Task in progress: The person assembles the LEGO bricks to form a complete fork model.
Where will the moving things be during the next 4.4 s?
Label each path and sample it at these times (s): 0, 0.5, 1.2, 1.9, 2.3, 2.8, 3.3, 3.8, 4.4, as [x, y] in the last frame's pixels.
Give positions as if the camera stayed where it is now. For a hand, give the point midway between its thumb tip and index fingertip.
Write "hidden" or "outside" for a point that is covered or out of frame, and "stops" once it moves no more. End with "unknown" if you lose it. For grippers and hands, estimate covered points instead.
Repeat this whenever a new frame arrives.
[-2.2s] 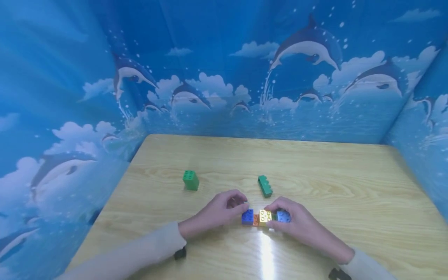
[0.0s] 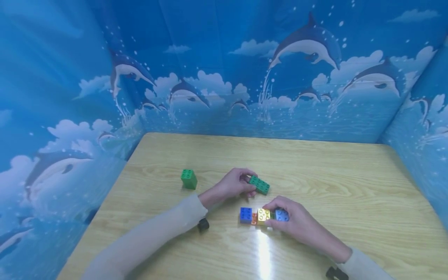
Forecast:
multicolor three-pronged LEGO assembly: [264, 217] [264, 217] [264, 217] [264, 217] [264, 217] [263, 212] [262, 194] [262, 187] [263, 187]
green 2x4 LEGO brick: [260, 185] [260, 191] [263, 194] stops
left hand: [257, 184] [255, 193] [250, 193] [245, 216] [246, 219] [244, 211] [243, 194] [245, 188] [248, 187]
right hand: [263, 216] [263, 217] [264, 213] [278, 215] [279, 217] [278, 210] [277, 197] [277, 188] [275, 185]

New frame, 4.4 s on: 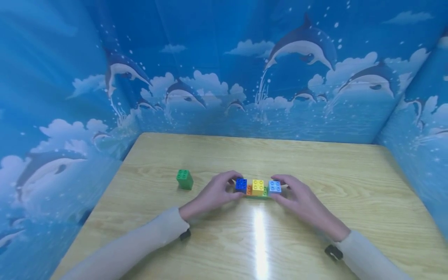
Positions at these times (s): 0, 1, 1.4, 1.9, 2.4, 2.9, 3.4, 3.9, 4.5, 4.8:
left hand: [244, 188] [256, 188] [255, 186] [256, 187] [247, 185] [215, 201] [176, 189] [181, 178] [184, 182] [187, 182]
right hand: [271, 186] [259, 188] [259, 186] [259, 186] [260, 187] [260, 187] [261, 184] [262, 179] stops

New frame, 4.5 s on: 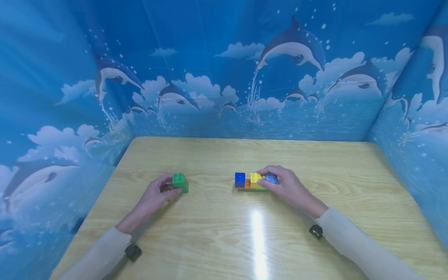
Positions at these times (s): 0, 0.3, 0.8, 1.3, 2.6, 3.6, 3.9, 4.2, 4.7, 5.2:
green 2x4 LEGO brick: [255, 191] [255, 191] [255, 191] [255, 191] [255, 191] [255, 191] [255, 191] [250, 193] [249, 194] [249, 204]
tall green LEGO column: [181, 183] [183, 184] [199, 190] [227, 199] [255, 213] stops
left hand: [179, 185] [182, 186] [198, 192] [226, 201] [254, 212] [231, 183] [235, 181] stops
right hand: [257, 180] [257, 179] [257, 179] [257, 179] [257, 179] [273, 174] [273, 180] [272, 181] [274, 178] [281, 180]

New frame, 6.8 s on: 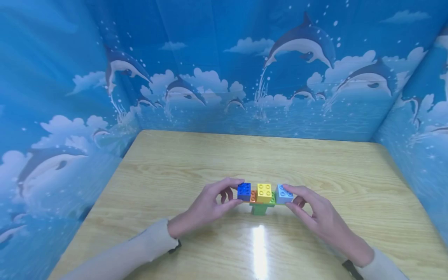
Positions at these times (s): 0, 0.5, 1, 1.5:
multicolor three-pronged LEGO assembly: [264, 194] [264, 195] [264, 190] [262, 181]
green 2x4 LEGO brick: [262, 205] [263, 205] [262, 203] [261, 194]
left hand: [242, 194] [243, 194] [243, 189] [242, 178]
right hand: [287, 197] [285, 195] [285, 191] [281, 183]

